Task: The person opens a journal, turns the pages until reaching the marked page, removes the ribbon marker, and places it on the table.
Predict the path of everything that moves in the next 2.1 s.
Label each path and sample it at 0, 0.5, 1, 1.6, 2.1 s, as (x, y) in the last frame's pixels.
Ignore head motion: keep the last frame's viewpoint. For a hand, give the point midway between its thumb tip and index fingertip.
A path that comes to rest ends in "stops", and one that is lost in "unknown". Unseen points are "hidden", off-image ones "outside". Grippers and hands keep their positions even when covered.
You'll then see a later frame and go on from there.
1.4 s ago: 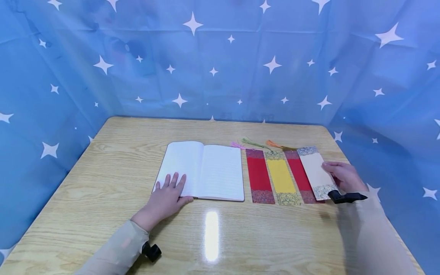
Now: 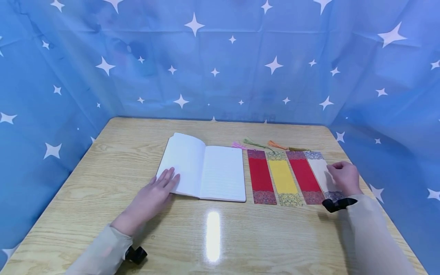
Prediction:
brown journal: (203, 171) (208, 169) (219, 169) (223, 169) hidden
left hand: (180, 186) (183, 174) (200, 168) (222, 186) unknown
right hand: (336, 167) (331, 162) (313, 154) (280, 157) unknown

